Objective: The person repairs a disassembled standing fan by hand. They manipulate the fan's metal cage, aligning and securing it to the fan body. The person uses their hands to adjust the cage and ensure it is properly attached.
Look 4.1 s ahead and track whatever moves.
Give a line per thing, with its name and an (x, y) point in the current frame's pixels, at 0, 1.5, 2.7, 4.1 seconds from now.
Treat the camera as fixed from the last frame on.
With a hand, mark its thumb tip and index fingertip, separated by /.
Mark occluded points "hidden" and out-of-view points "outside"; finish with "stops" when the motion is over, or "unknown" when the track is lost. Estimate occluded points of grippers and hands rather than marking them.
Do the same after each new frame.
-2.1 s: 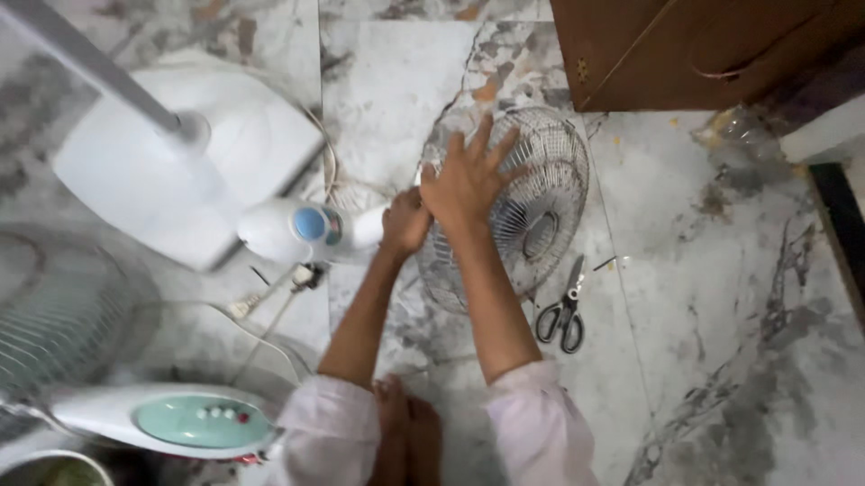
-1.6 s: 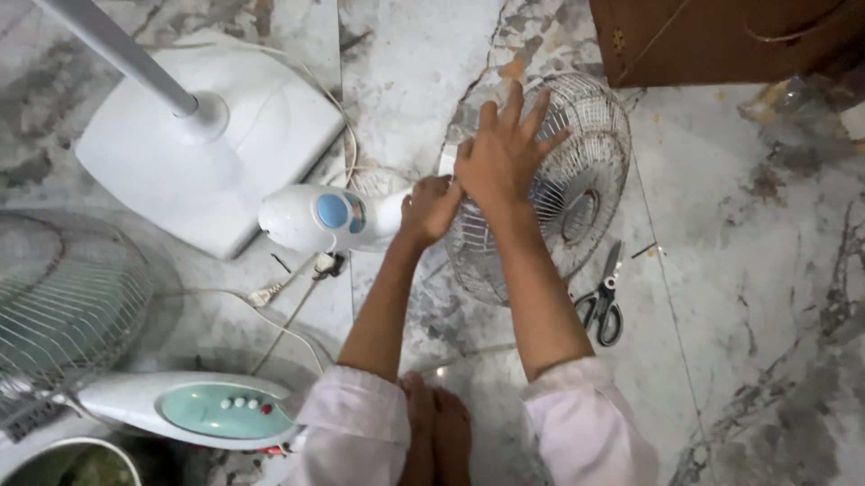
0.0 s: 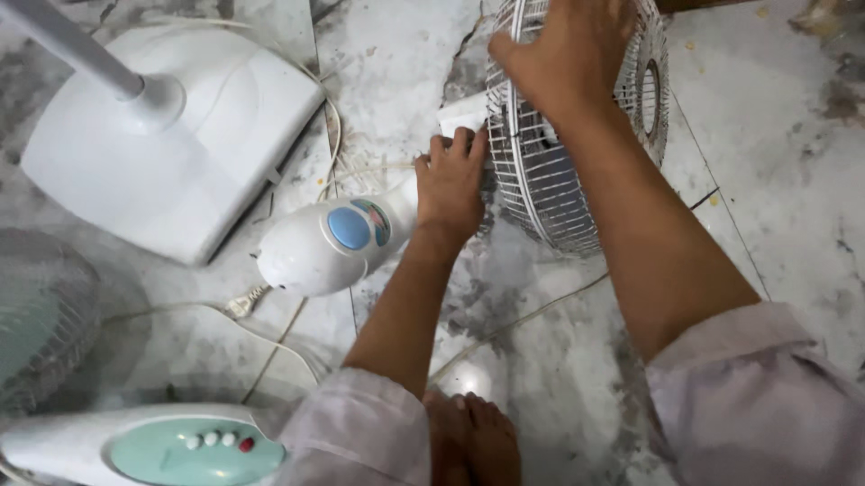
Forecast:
small white fan with wire cage and blue blades: (520, 142) (544, 136) (532, 148) (524, 143)
left hand: (467, 196)/(480, 132) (426, 267)/(391, 250) (404, 305)/(391, 285) (479, 260)/(428, 180)
right hand: (501, 38)/outside (430, 242)/(430, 201) (416, 254)/(400, 241) (552, 87)/(611, 13)

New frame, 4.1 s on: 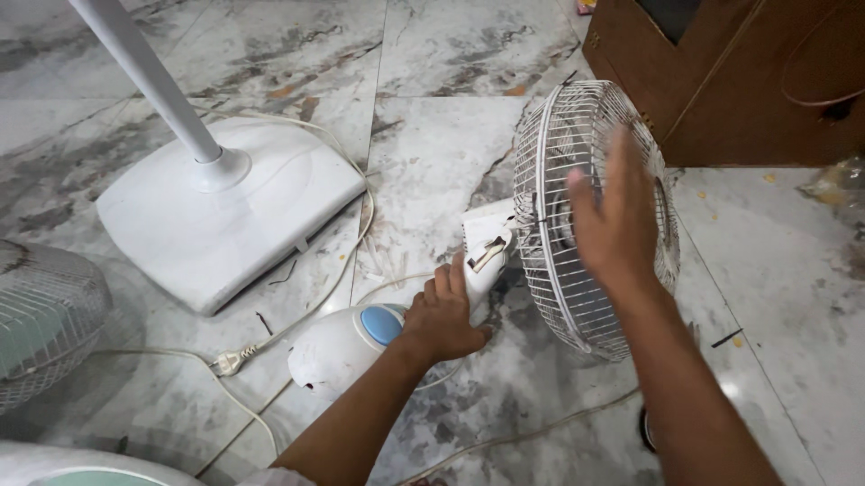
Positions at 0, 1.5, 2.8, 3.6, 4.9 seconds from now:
small white fan with wire cage and blue blades: (543, 229) (560, 237) (569, 232) (563, 235) (556, 230)
left hand: (490, 336)/(452, 252) (538, 234)/(524, 229) (535, 218)/(539, 233) (516, 222)/(522, 240) (517, 216)/(513, 240)
right hand: (571, 172)/(621, 125) (540, 212)/(538, 185) (556, 205)/(553, 206) (551, 213)/(566, 220) (560, 214)/(564, 210)

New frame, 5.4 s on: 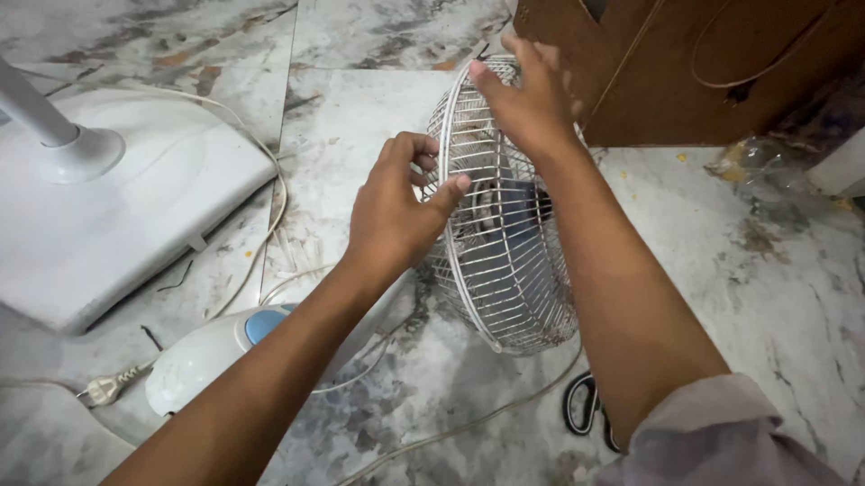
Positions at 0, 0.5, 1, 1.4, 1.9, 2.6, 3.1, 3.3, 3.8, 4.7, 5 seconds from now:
small white fan with wire cage and blue blades: (473, 227) (475, 240) (470, 247) (475, 247) (476, 246) (481, 241) (479, 239) (479, 237) (477, 237) (475, 234) (482, 237)
left hand: (467, 183)/(435, 154) (503, 242)/(456, 210) (448, 98)/(451, 88) (464, 106)/(469, 93) (473, 100)/(463, 104) (457, 88)/(449, 97) (460, 96)/(448, 104) (459, 86)/(449, 93) (462, 86)/(450, 98) (456, 81)/(451, 98) (461, 99)/(448, 107)
right hand: (475, 73)/(504, 44) (462, 84)/(467, 89) (488, 80)/(483, 85) (483, 92)/(487, 94) (505, 75)/(486, 73) (472, 91)/(472, 91) (483, 93)/(486, 96) (482, 89)/(487, 95) (481, 90)/(485, 97) (473, 90)/(483, 88) (482, 87)/(490, 89)

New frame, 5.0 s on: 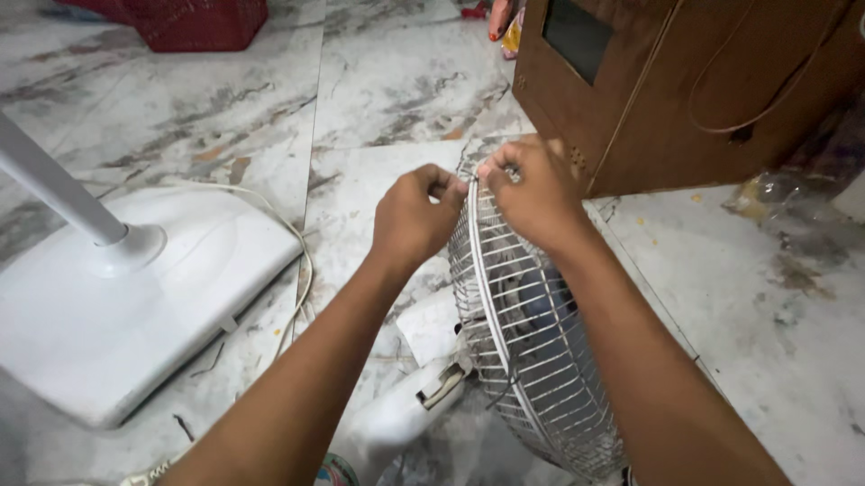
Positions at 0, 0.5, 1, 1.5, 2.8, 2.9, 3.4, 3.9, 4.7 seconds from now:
small white fan with wire cage and blue blades: (497, 313) (500, 304) (498, 294) (467, 241) (473, 236) (468, 241) (465, 237) (447, 218) (440, 177)
left hand: (464, 186)/(453, 192) (543, 240)/(443, 165) (501, 226)/(447, 167) (433, 205)/(423, 162) (456, 305)/(420, 242) (456, 301)/(423, 242) (457, 279)/(418, 243) (444, 277)/(428, 302) (431, 283)/(417, 278)
right hand: (483, 173)/(491, 173) (536, 137)/(533, 142) (613, 234)/(603, 241) (589, 213)/(580, 220) (592, 241)/(579, 245) (586, 237)/(572, 242) (583, 225)/(589, 205) (501, 379)/(530, 357) (459, 298)/(457, 287)

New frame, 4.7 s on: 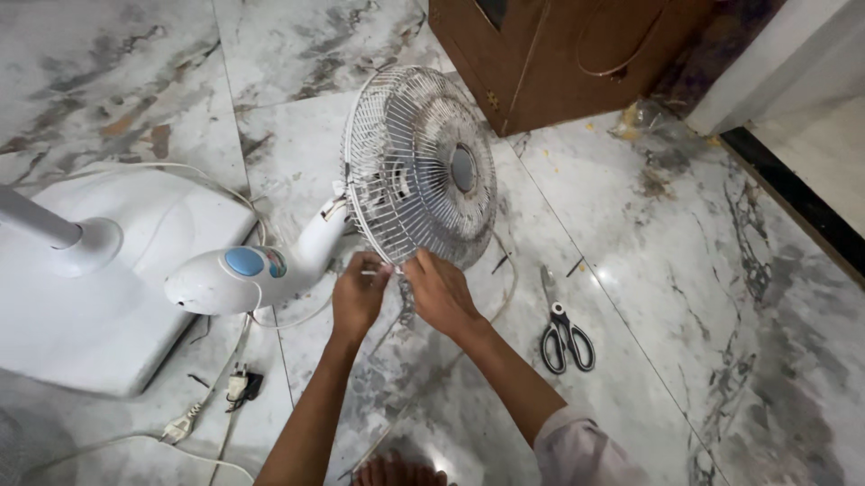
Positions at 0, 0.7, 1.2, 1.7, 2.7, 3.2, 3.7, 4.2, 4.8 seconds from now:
left hand: (390, 268)/(379, 264) (385, 268)/(384, 273) (369, 257)/(361, 255) (366, 254)/(356, 250) (342, 224)/(337, 219) (346, 236)/(350, 226) (348, 224)/(342, 209) (351, 229)/(346, 216) (344, 230)/(336, 218)
right hand: (413, 278)/(411, 273) (409, 282)/(411, 279) (432, 196)/(452, 171) (431, 203)/(452, 174) (434, 185)/(445, 170) (432, 184)/(458, 176) (411, 205)/(451, 168) (415, 206)/(457, 167) (410, 213)/(455, 173)

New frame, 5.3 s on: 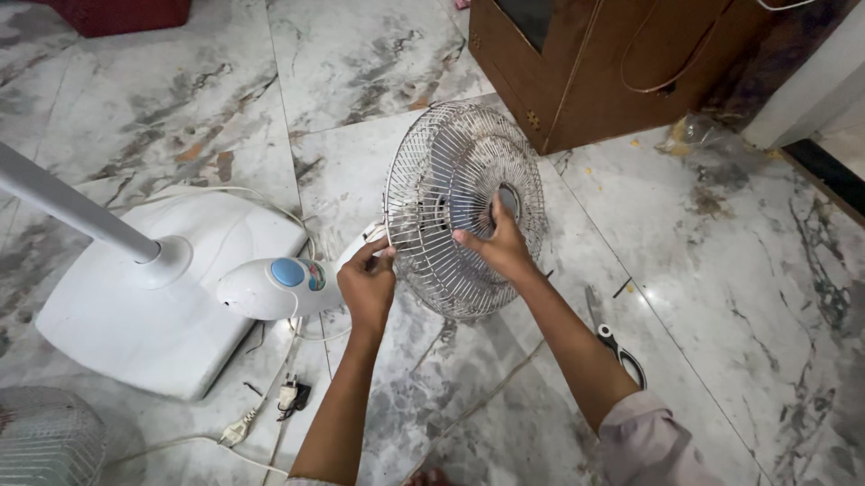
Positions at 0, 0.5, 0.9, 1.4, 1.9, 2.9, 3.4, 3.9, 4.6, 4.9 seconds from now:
small white fan with wire cage and blue blades: (426, 216) (427, 219) (429, 218) (425, 219) (425, 221) (423, 226) (422, 227) stops
left hand: (392, 252)/(384, 240) (395, 250)/(391, 240) (394, 248)/(387, 239) (390, 247)/(383, 239) (396, 251)/(383, 241) (388, 254)/(381, 241) (387, 255)/(382, 242) (389, 257)/(386, 248) (395, 271)/(389, 260) (393, 272)/(383, 258)
right hand: (453, 236)/(500, 192) (457, 235)/(501, 192) (455, 233)/(503, 190) (454, 241)/(499, 195) (459, 243)/(498, 206) (455, 245)/(495, 210) (453, 246)/(493, 211) (452, 247)/(491, 212) (463, 259)/(489, 231) (467, 260)/(488, 230)

